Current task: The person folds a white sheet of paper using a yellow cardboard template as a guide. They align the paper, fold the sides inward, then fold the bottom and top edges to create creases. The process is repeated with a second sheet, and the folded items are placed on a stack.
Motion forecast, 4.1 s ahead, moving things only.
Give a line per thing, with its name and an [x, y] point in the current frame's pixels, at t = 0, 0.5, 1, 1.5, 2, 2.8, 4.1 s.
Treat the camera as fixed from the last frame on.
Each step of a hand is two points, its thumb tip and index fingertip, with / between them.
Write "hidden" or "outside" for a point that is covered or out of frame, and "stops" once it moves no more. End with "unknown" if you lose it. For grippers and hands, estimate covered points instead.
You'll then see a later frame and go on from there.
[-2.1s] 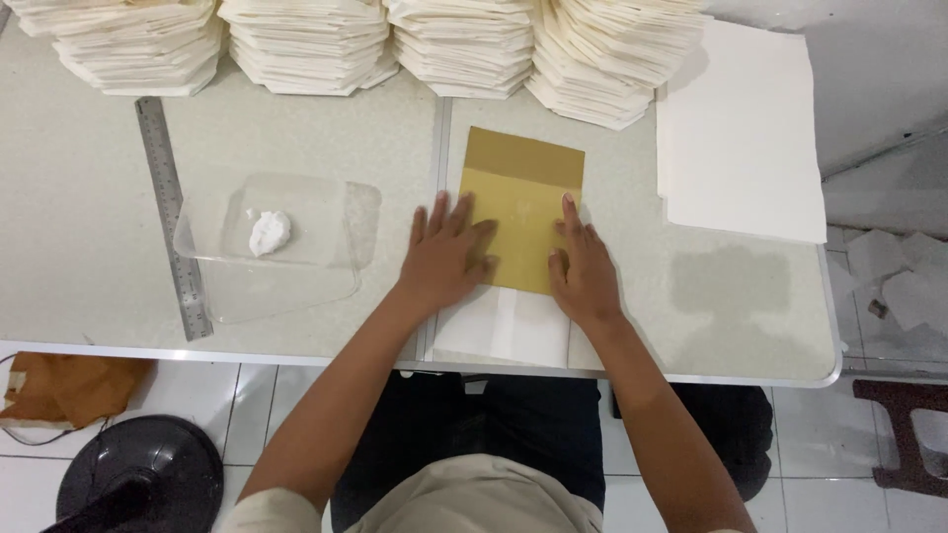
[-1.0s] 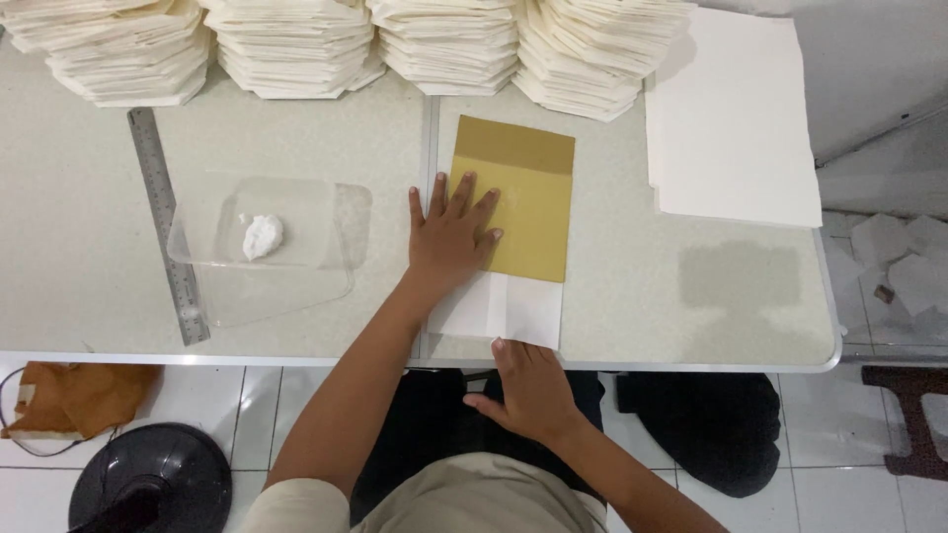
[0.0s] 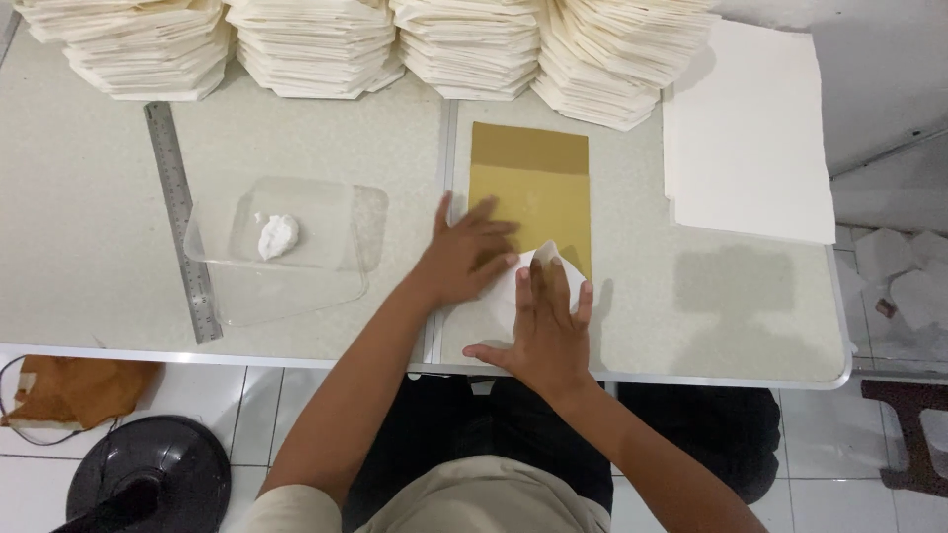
left hand: [519, 257]/[513, 256] [533, 258]/[536, 247] [532, 253]/[537, 247] [532, 256]/[534, 253] [531, 255]/[533, 255] [530, 253]/[532, 255] [524, 239]/[514, 255]
right hand: [465, 351]/[521, 266] [479, 343]/[531, 258] [558, 273]/[561, 236] [548, 275]/[542, 242] [559, 250]/[550, 195] [570, 257]/[594, 194] [558, 253]/[569, 192]

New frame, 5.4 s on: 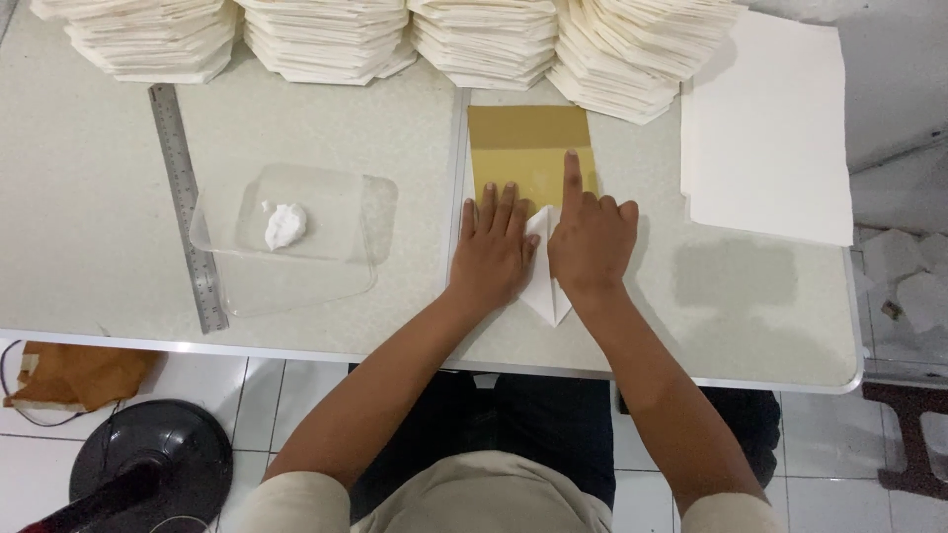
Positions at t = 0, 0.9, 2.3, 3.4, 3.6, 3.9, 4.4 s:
left hand: [535, 236]/[525, 205] [537, 238]/[543, 194] [540, 243]/[536, 198] [543, 246]/[540, 206] [546, 247]/[542, 205] [548, 250]/[542, 206] [551, 253]/[542, 205]
right hand: [573, 223]/[573, 159] [554, 208]/[555, 165] [552, 322]/[606, 240] [552, 207]/[599, 155] [551, 205]/[598, 153] [557, 214]/[607, 160] [561, 306]/[634, 226]

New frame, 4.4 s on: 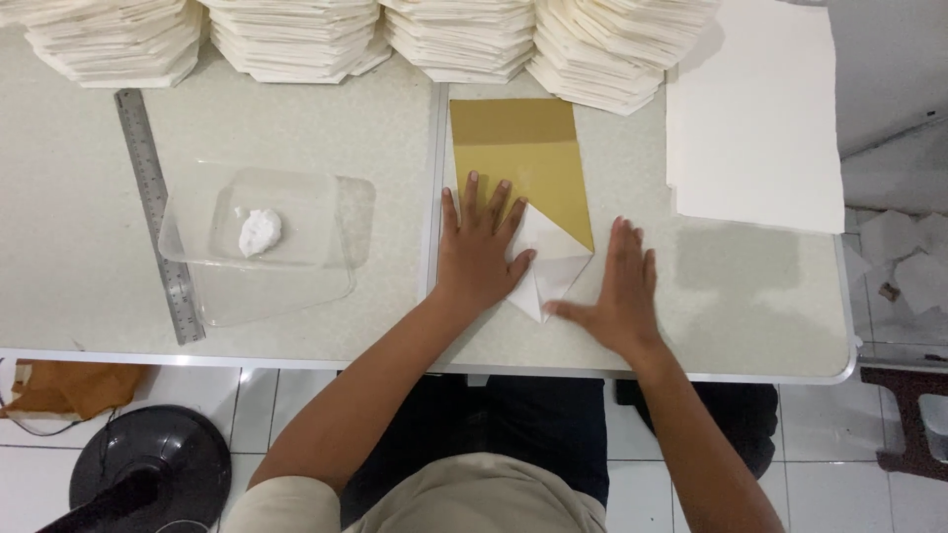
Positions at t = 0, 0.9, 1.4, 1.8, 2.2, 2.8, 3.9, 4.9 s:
white paper sheet: [539, 262] [533, 260] [522, 268] [523, 272] [519, 284] stops
left hand: [533, 252]/[523, 202] [533, 261]/[521, 202] [513, 272]/[504, 220] [499, 242]/[493, 238] [495, 254]/[499, 248] [508, 278]/[513, 270] [511, 256]/[505, 243] [507, 249]/[504, 244]
right hand: [544, 305]/[617, 221] [518, 323]/[559, 208] [526, 275]/[574, 193] [546, 251]/[590, 177] [549, 262]/[570, 194] [526, 268]/[544, 206] [529, 273]/[534, 227] [522, 319]/[508, 286]

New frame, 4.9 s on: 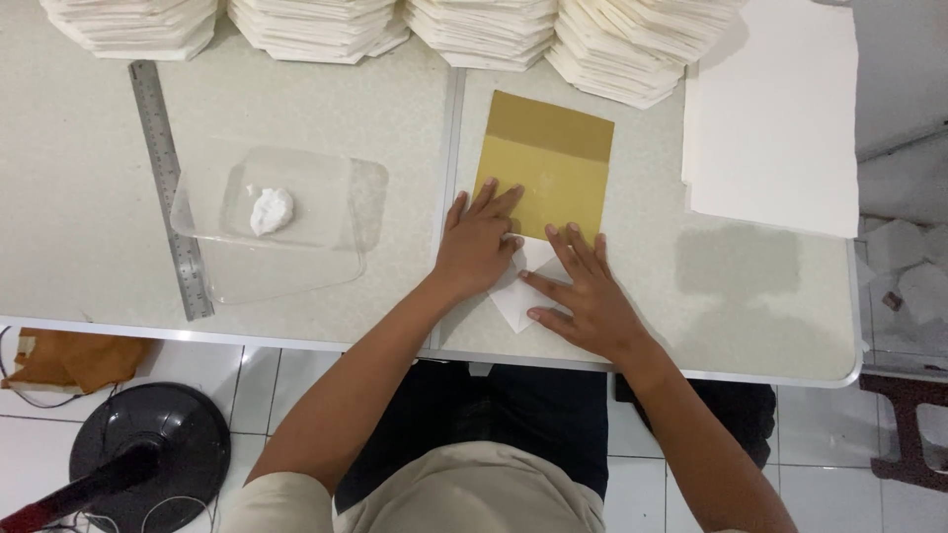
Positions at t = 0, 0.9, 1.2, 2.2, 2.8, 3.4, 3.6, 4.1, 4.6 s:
white paper sheet: [524, 275] [539, 267] [531, 266] [532, 267] [535, 261] [537, 269] [539, 257] [539, 267] [539, 270]
left hand: [518, 240]/[514, 235] [515, 296]/[523, 283] [512, 297]/[510, 288] [515, 274]/[504, 269] [514, 272]/[509, 238] [527, 266]/[519, 228] [531, 263]/[523, 222] [526, 261]/[523, 226] [518, 265]/[515, 243]
right hand: [530, 311]/[517, 277] [554, 298]/[564, 286] [537, 299]/[554, 265] [531, 277]/[570, 217] [521, 259]/[600, 186] [534, 295]/[601, 202] [496, 287]/[579, 191] [522, 292]/[602, 201] [541, 292]/[584, 214]

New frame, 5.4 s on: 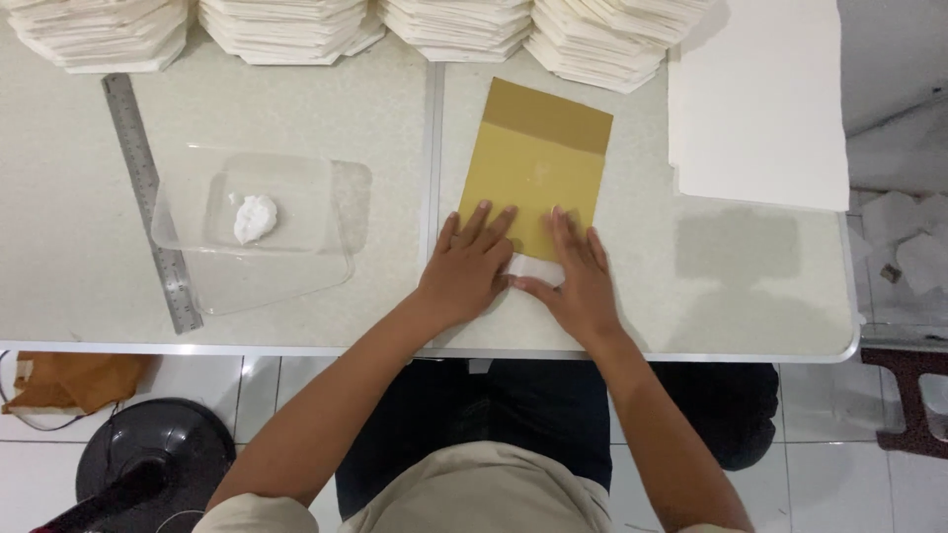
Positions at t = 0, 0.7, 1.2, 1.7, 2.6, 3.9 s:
yellow cardboard template: [538, 173] [555, 188] [577, 203] [599, 171] [605, 191] [642, 250]
white paper sheet: [532, 271] [523, 277] [507, 281] [483, 196] [480, 210] [552, 249]
left hand: [512, 278]/[501, 268] [497, 278]/[501, 184] [497, 268]/[488, 181] [477, 208]/[475, 222] [476, 216]/[468, 233] [477, 233]/[487, 209]
right hand: [512, 281]/[555, 209] [549, 233]/[619, 137] [629, 156]/[712, 106] [672, 171]/[740, 148] [701, 168]/[768, 153] [665, 228]/[732, 175]

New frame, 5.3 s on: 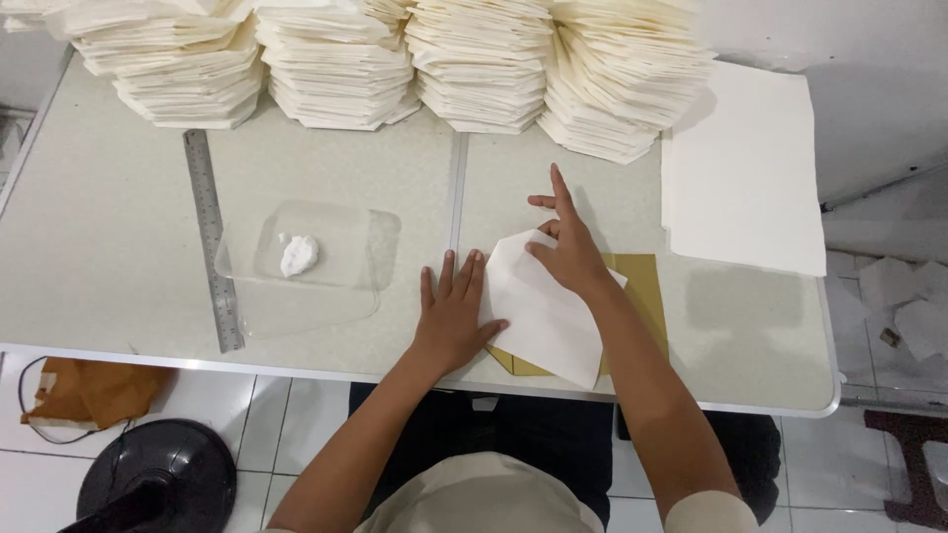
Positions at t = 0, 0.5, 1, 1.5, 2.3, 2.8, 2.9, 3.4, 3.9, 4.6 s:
yellow cardboard template: [634, 308] [634, 308] [634, 308] [634, 308] [634, 308] [594, 317] [584, 305] [562, 297] [565, 276] [546, 238]
white paper sheet: [545, 308] [528, 204] outside outside outside hidden hidden hidden hidden hidden
white paper sheet: [742, 167] [742, 167] [742, 167] [742, 167] [742, 167] [742, 167] [742, 167] [753, 164] [745, 169] [541, 347]
left hand: [503, 319]/[481, 260] [467, 193]/[465, 176] outside unknown
right hand: [533, 249]/[559, 168] [603, 222]/[665, 183] [619, 225]/[666, 188] [611, 226]/[656, 186] [605, 225]/[646, 186] [610, 229]/[658, 187] [643, 233]/[698, 189] [697, 239]/[730, 200] [688, 239]/[736, 195] [623, 260]/[702, 194]

